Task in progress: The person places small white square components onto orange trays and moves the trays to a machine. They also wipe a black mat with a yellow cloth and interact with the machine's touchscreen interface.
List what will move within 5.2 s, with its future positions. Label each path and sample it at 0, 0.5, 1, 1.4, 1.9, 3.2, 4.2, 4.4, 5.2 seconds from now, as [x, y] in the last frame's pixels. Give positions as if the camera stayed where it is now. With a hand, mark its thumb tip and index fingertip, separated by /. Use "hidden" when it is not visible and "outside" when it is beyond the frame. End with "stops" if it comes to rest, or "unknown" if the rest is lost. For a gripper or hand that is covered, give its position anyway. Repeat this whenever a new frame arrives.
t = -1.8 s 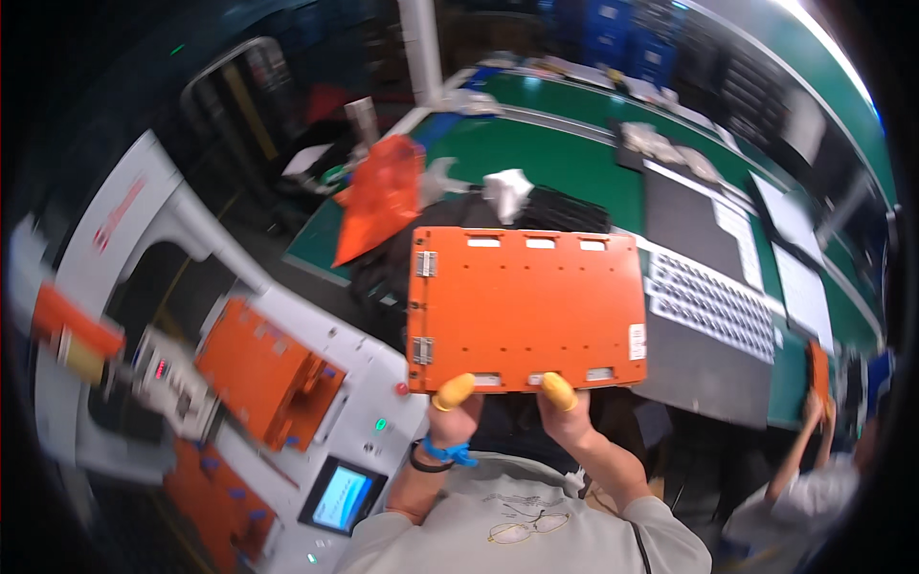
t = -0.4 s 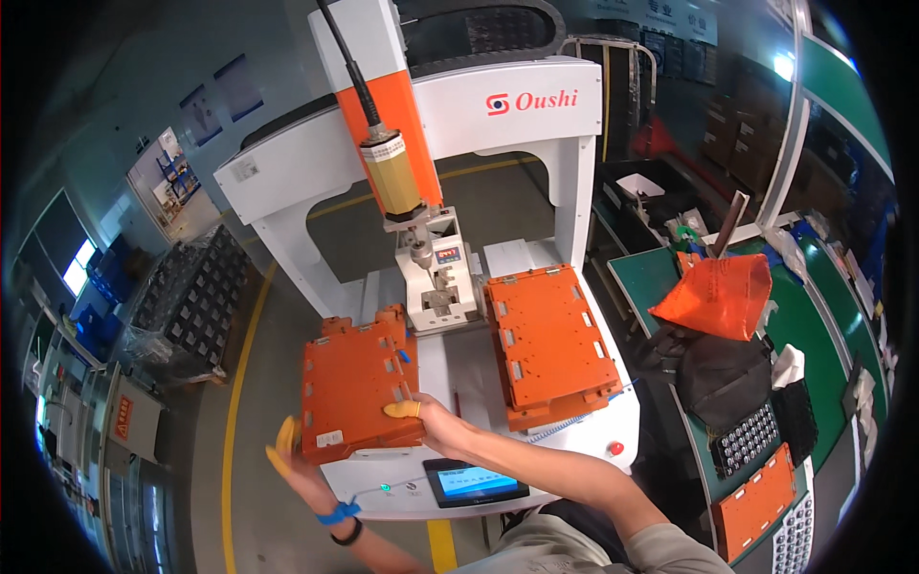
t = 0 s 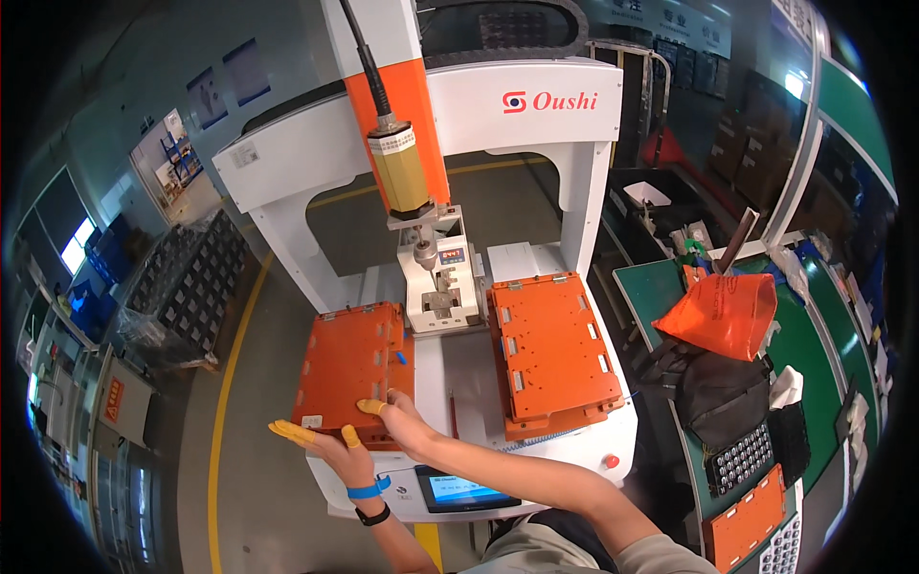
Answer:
orange hinged tray: [349, 370] [353, 370] [385, 337] stops
orange hinged tray: [554, 344] [554, 344] [554, 344] [551, 348] [554, 346] hidden hidden hidden [759, 551]
orange hinged tray: [747, 521] [747, 521] [747, 521] [747, 521] [747, 521] [747, 521] [740, 529] [741, 529] [683, 474]
left hand: [344, 425]/[280, 423] [333, 420]/[278, 418] [388, 481]/[358, 484] [393, 488]/[364, 486] [472, 456]/[466, 430] [710, 523]/[716, 498] [717, 532]/[714, 525] [721, 530]/[722, 521] [622, 479]/[638, 452]
right hand: [361, 402]/[359, 399] [377, 418]/[403, 367] [513, 422]/[512, 369] [559, 398]/[554, 366] [564, 394]/[556, 366] unknown

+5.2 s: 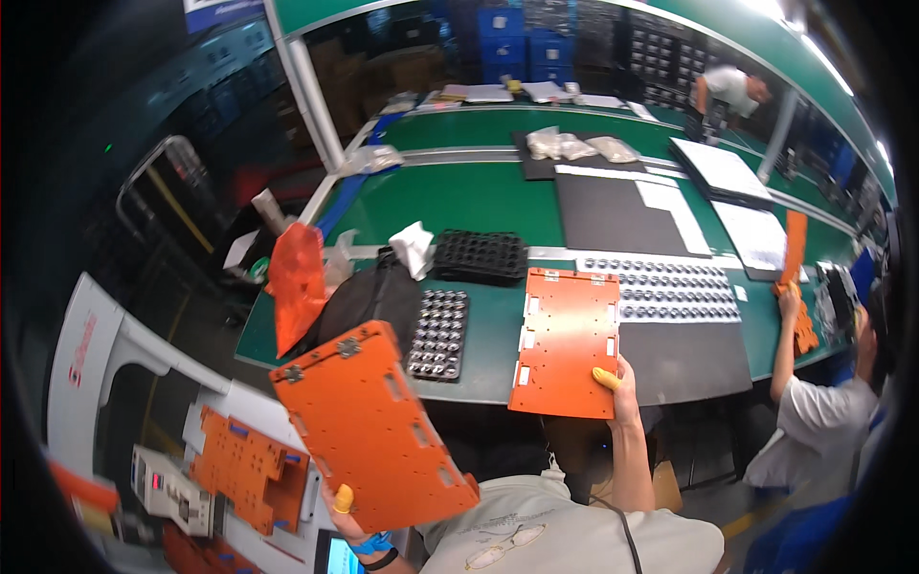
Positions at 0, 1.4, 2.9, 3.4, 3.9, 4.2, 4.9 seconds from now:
orange hinged tray: [569, 342] [550, 362] [552, 360] [553, 359] [555, 359] [555, 360] [545, 361]
orange hinged tray: [373, 428] [226, 462] [222, 448] stops
left hand: [340, 483]/[332, 454] [220, 502]/[221, 493] [332, 484]/[310, 480] [420, 491]/[376, 480] [423, 489]/[379, 480] [422, 486]/[378, 478] [463, 449]/[444, 434]
right hand: [599, 371]/[600, 348] [575, 384]/[579, 363] [576, 383]/[578, 363] [580, 376]/[582, 358] [582, 379]/[582, 364] [582, 379]/[582, 363] [573, 380]/[569, 369]

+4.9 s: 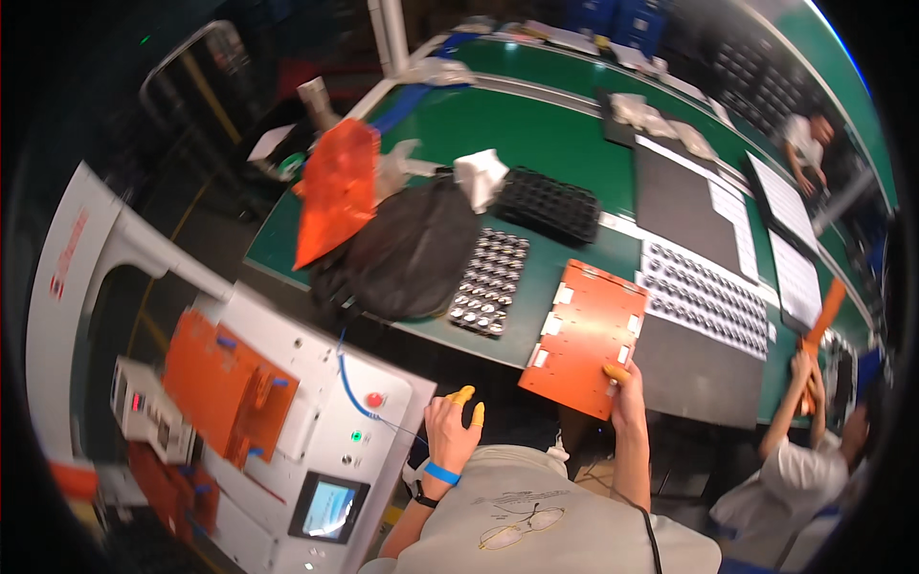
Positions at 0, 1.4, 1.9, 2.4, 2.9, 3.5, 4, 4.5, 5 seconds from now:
orange hinged tray: [586, 337] [578, 314] [578, 315] [584, 317] [577, 315] [577, 321] [573, 321] [570, 318] [564, 317]
white square component with black knob: hidden hidden hidden [617, 297] [617, 297] [617, 297] [615, 298] [685, 338] [735, 366]
white square component with black knob: hidden hidden hidden [611, 326] [611, 326] [611, 326] [611, 326] [679, 358] [728, 376]
left hand: [479, 411]/[463, 390] [533, 376]/[512, 338] [530, 374]/[511, 344] [528, 371]/[509, 343] [531, 370]/[511, 344] [533, 375]/[512, 347] [529, 374]/[510, 344] [524, 370]/[504, 344] [517, 367]/[500, 344]
right hand: [610, 366]/[607, 353] [604, 362]/[631, 334] [568, 380]/[576, 341] [648, 234]/[649, 224] [630, 221]/[629, 218] [629, 267]/[647, 257] [621, 304]/[623, 318] [677, 334]/[687, 337] [730, 369]/[736, 371]

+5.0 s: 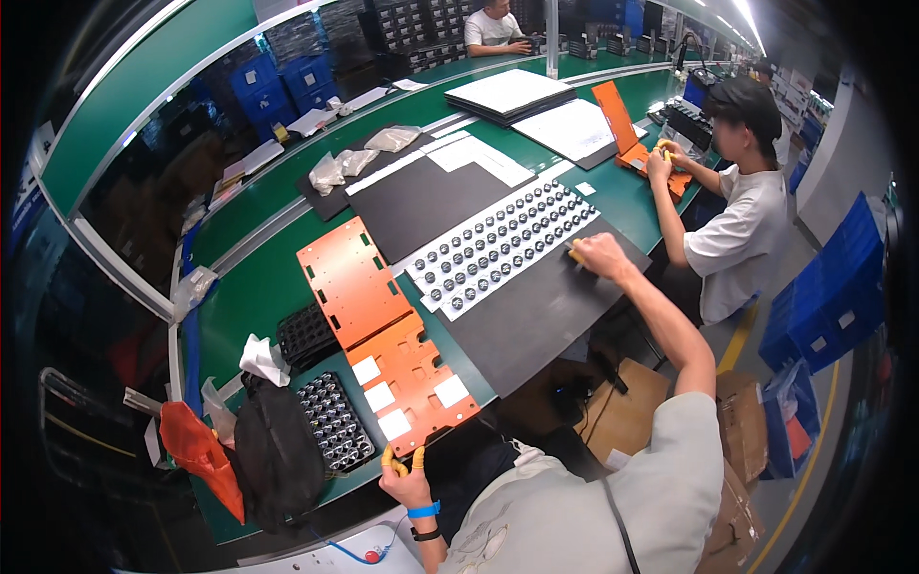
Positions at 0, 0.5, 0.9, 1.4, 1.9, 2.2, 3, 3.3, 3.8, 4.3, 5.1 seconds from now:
white square component with black knob: [576, 253] [595, 265] [613, 240] [613, 232] [607, 223] [604, 221] stops
white square component with black knob: [582, 263] [567, 262] [567, 262] [567, 262] [567, 262] [567, 262] [567, 262] [567, 262] [580, 253] [596, 247] [602, 227]
right hand: [579, 255]/[584, 250] [591, 269]/[603, 261] [619, 246]/[615, 237] [614, 235]/[616, 224] [609, 225]/[609, 215] [607, 225]/[608, 214] [607, 224]/[609, 211] [599, 225]/[600, 211] [588, 256]/[582, 244] [598, 248]/[603, 238] [600, 228]/[614, 209]

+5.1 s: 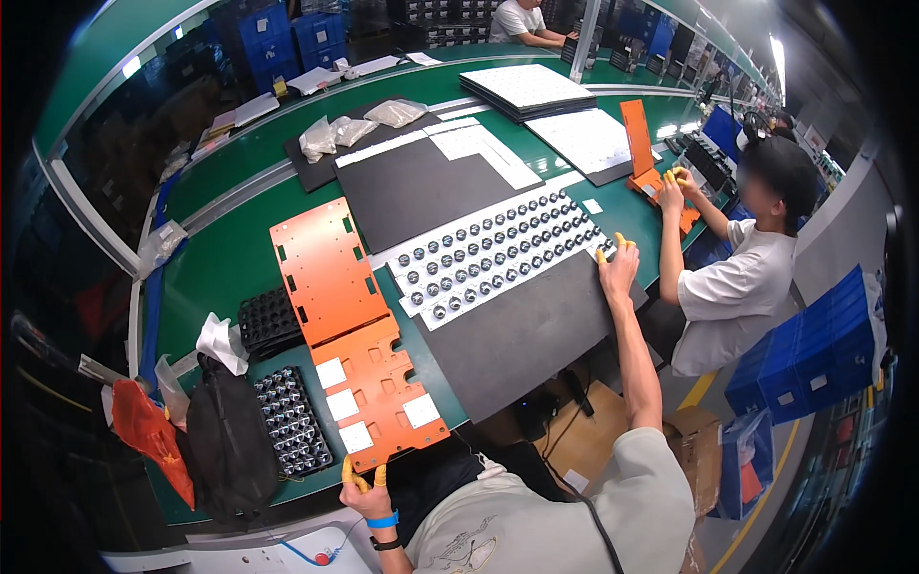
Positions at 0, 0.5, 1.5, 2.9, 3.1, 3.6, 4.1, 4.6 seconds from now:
white square component with black knob: [421, 410] [421, 410] [423, 406] [431, 411] [432, 410] [479, 349] [572, 310] [585, 286]
white square component with black knob: [355, 438] [355, 438] [355, 438] [409, 417] [410, 418] [418, 403] [511, 342] [509, 342]
left hand: [386, 462]/[348, 456] [385, 463]/[349, 457] [357, 449]/[349, 451] [401, 419]/[398, 423] [399, 420]/[397, 424] [415, 408]/[407, 412] [511, 356]/[505, 356] [514, 364]/[507, 358]
right hand: [601, 252]/[620, 234] [598, 251]/[619, 233] [432, 405]/[448, 405] [434, 406]/[446, 413] [437, 406]/[444, 413] [494, 351]/[501, 354] [587, 315]/[590, 300] [586, 288]/[592, 275]

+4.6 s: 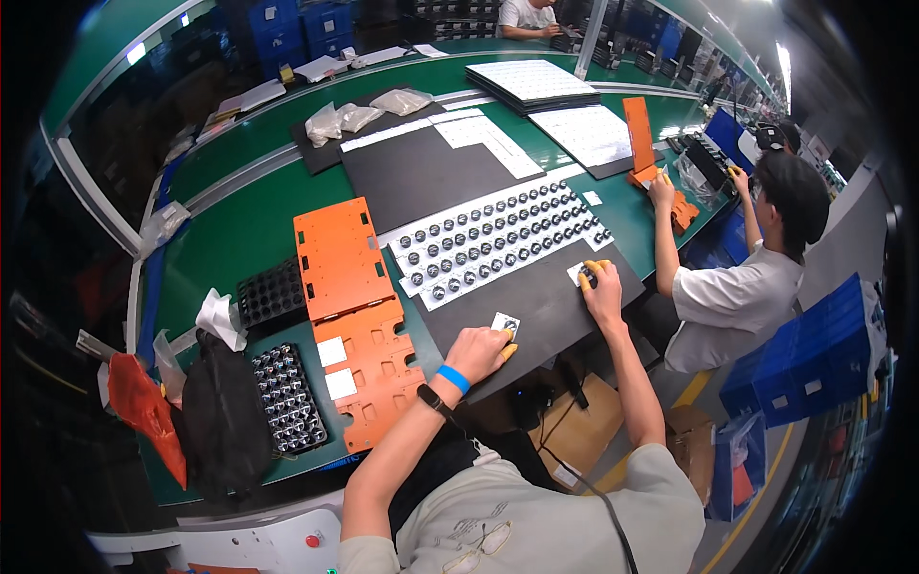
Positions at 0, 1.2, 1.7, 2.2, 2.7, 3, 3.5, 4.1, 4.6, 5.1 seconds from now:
white square component with black knob: [582, 274] [591, 247] [587, 241] [588, 243] [588, 243] [588, 243] [588, 243] [588, 243] hidden hidden
white square component with black knob: [505, 326] [512, 328] [510, 329] [522, 321] [577, 274] [582, 263] [581, 253] stops
left hand: [510, 347]/[503, 341] [504, 340]/[500, 336] [496, 324]/[493, 319] [466, 308]/[463, 301] [471, 309]/[465, 306] [473, 308]/[467, 308] [473, 308]/[469, 306] [475, 308]/[470, 308] [392, 315]/[375, 308] [323, 360]/[317, 366]
right hand: [583, 276]/[588, 264] [591, 249]/[596, 238] [585, 249]/[590, 236] [524, 326]/[531, 312] [581, 276]/[587, 264] [583, 267]/[590, 256] [582, 255]/[590, 244] [582, 253]/[590, 241] [588, 246]/[598, 237] [591, 242]/[599, 235]

